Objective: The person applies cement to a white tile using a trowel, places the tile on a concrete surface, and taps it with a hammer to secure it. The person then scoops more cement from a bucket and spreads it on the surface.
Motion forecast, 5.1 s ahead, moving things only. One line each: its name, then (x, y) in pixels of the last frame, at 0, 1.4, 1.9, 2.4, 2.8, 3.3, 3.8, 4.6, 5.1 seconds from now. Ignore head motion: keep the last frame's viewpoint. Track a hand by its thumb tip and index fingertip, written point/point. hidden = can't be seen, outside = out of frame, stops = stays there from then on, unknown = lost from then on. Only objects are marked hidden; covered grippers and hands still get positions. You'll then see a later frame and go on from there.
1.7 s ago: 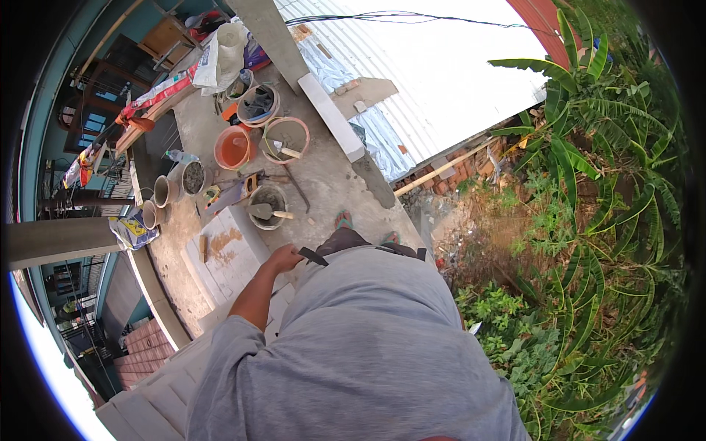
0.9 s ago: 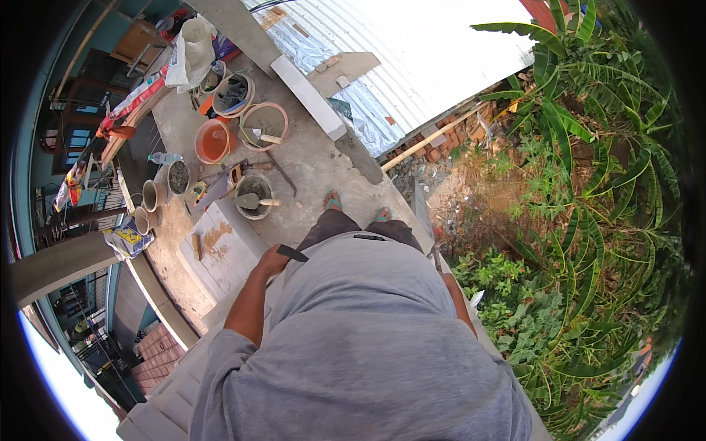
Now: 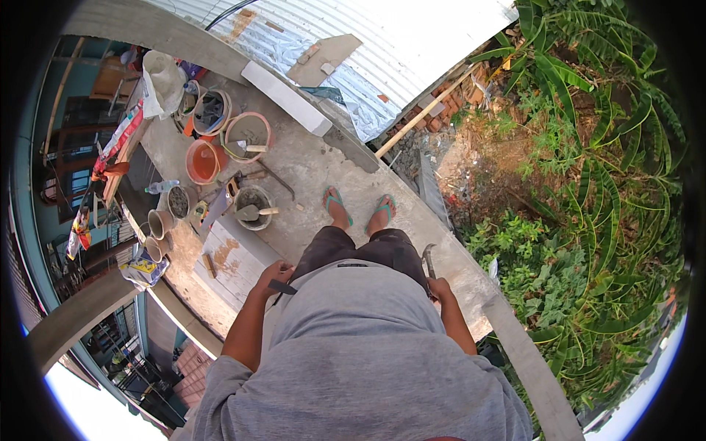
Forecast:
claw hammer: (428, 261) (432, 225) (391, 236) (341, 226) (302, 197) (280, 177) (294, 171) (303, 192) (303, 192)
pink cement bucket with yellow handle: (247, 137) (247, 137) (247, 137) (247, 137) (247, 137) (247, 137) (247, 137) (246, 141) (272, 178)
left hand: (294, 268)/(290, 268) (313, 305)/(313, 307) (331, 335)/(335, 339) (303, 314)/(305, 312) (317, 310)/(324, 307) (314, 295)/(317, 299) (323, 294)/(317, 295) (328, 294)/(321, 295) (319, 304)/(316, 303)
right hand: (423, 277)/(427, 290) (437, 245)/(447, 244) (402, 244)/(421, 246) (348, 230)/(366, 220) (317, 201)/(330, 196) (297, 181)/(303, 176) (304, 184)/(309, 175) (245, 130)/(247, 129) (266, 164)/(268, 163)

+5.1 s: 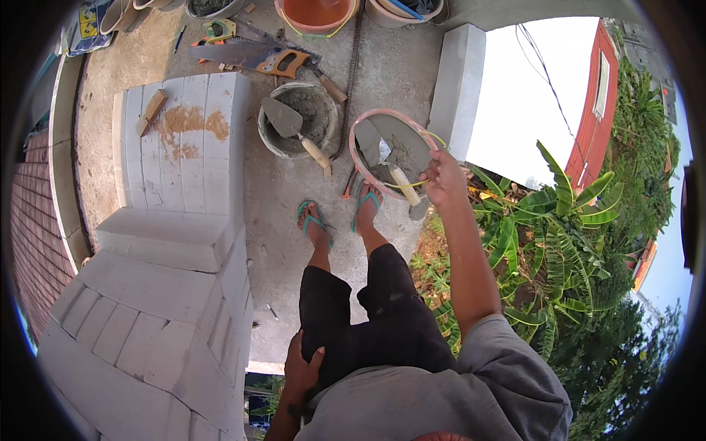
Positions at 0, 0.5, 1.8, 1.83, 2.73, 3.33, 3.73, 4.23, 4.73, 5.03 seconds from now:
pink cement bucket with yellow handle: (394, 152) (380, 229) (369, 237) stops
trowel with foil-wrapped neck: (382, 151) (382, 151) (366, 241) (366, 241) (397, 262) (361, 248) (370, 257) (419, 264) (421, 256) (415, 246)
left hand: (323, 350)/(300, 332) (308, 354)/(287, 333) (324, 371)/(300, 355) (324, 373)/(300, 358) (313, 379)/(294, 359) (310, 376)/(295, 355) (310, 374)/(297, 354) (317, 375)/(306, 355) (327, 377)/(317, 359) (327, 376)/(320, 358)
right hand: (432, 151)/(436, 154) (397, 246)/(402, 252) (378, 255)/(378, 252) (377, 257)/(378, 254) (394, 270)/(399, 271) (354, 254)/(353, 263) (364, 267)/(362, 276) (404, 270)/(402, 273) (408, 259)/(408, 263) (408, 248)/(403, 258)

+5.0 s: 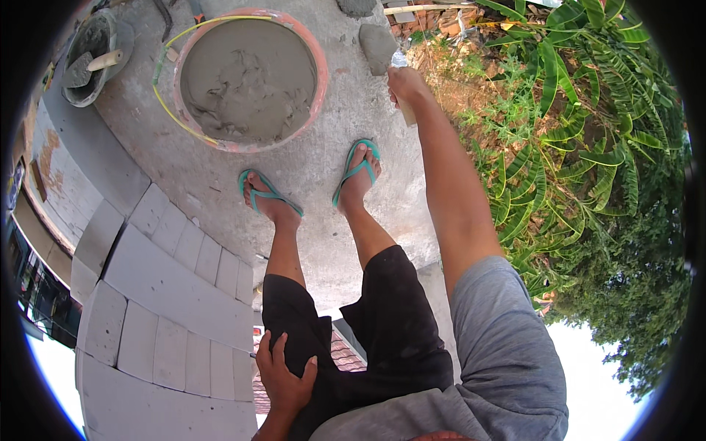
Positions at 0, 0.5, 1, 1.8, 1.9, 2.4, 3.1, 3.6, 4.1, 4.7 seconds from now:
trowel with foil-wrapped neck: (392, 56) (410, 137) (412, 172) (270, 101) (263, 108) (329, 128) (423, 164) (413, 169) (416, 208) (413, 164)
left hand: (310, 363)/(283, 338) (308, 365)/(282, 339) (304, 367)/(278, 340) (303, 361)/(277, 338) (301, 361)/(276, 338) (286, 362)/(264, 337) (297, 366)/(280, 345) (304, 365)/(290, 345) stops
right hand: (389, 70)/(391, 92) (408, 150)/(406, 164) (411, 185)/(406, 195) (286, 126)/(304, 122) (282, 127)/(300, 129) (347, 155)/(351, 173) (411, 182)/(417, 183) (410, 181)/(406, 191) (413, 219)/(407, 228) (414, 181)/(409, 188)

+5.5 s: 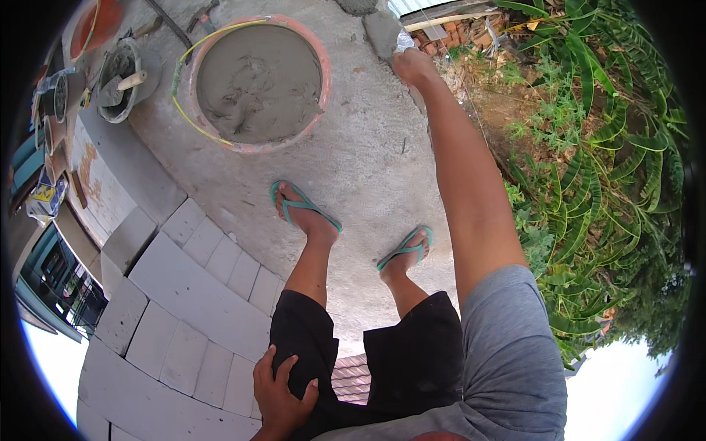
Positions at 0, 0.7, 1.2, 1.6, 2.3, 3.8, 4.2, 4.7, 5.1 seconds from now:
trowel with foil-wrapped neck: (397, 40) (443, 141) (468, 218) (465, 231) (435, 129) (429, 209) (271, 68) (261, 105) (268, 102)
left hand: (312, 385)/(294, 361) (312, 386)/(295, 362) (310, 387)/(299, 363) (310, 387)/(303, 363) (314, 385)/(303, 363) (302, 380)/(289, 358) (290, 375)/(278, 353) (275, 374)/(264, 351) (270, 373)/(259, 349)
right hand: (397, 59)/(403, 68) (445, 156)/(452, 159) (468, 231)/(470, 236) (464, 246)/(460, 250) (421, 148)/(422, 153) (429, 244)/(424, 246) (288, 104)/(304, 98) (258, 128)/(273, 137) (269, 131)/(283, 138)

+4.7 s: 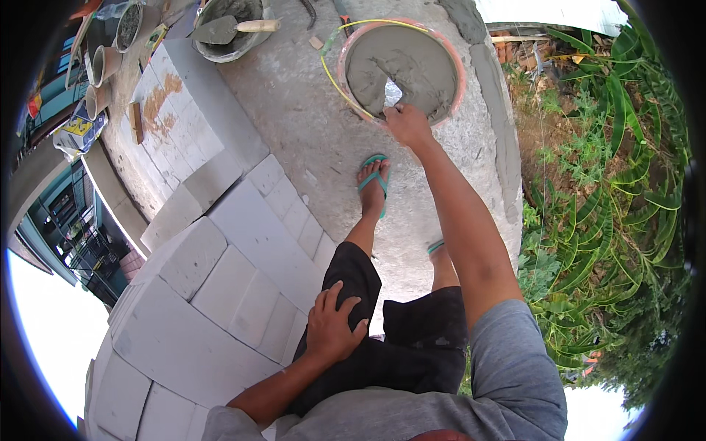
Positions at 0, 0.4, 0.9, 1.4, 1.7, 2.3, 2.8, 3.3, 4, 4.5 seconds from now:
trowel with foil-wrapped neck: (390, 92) (404, 93) (433, 132) (503, 232) (505, 240) (497, 235) (495, 264) (494, 281) (497, 267) (491, 210)
left hand: (363, 323)/(356, 301) (359, 322)/(353, 299) (356, 322)/(353, 299) (360, 330)/(361, 312) (370, 333)/(374, 316) (380, 332)/(383, 314) (383, 332)/(387, 314) (386, 332)/(391, 315) (389, 333)/(393, 316) (383, 332)/(386, 315)
right hand: (387, 110)/(392, 120) (404, 116)/(406, 124) (438, 161)/(435, 166) (492, 248)/(491, 249) (494, 251)/(497, 251) (488, 236)/(482, 237) (488, 264)/(482, 266) (489, 281)/(483, 279) (491, 269)/(485, 267) (487, 212)/(474, 210)

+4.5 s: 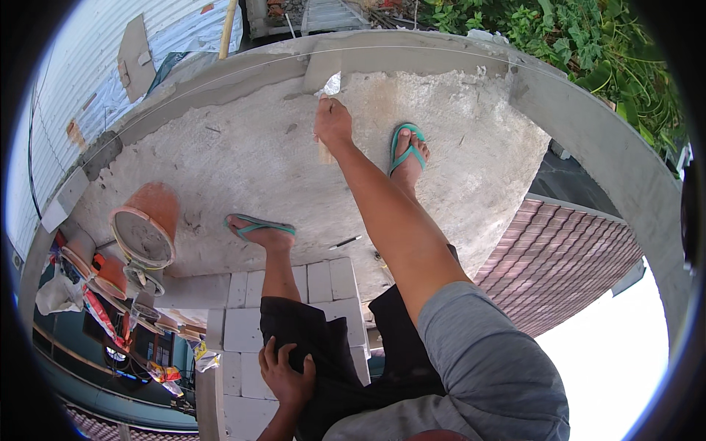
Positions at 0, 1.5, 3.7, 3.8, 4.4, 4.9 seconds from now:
trowel with foil-wrapped neck: (329, 82) (340, 72) (460, 104) (457, 103) (257, 164) (173, 179)
left hand: (307, 361)/(292, 348) (300, 362)/(287, 351) (314, 359)/(301, 347) (314, 360)/(301, 348) (305, 358)/(293, 347) (289, 361)/(282, 351)
right hand: (325, 94)/(319, 111) (321, 99)/(337, 96) (456, 111)/(448, 123) (455, 112)/(447, 125) (268, 184)/(278, 192) (187, 172)/(178, 167)

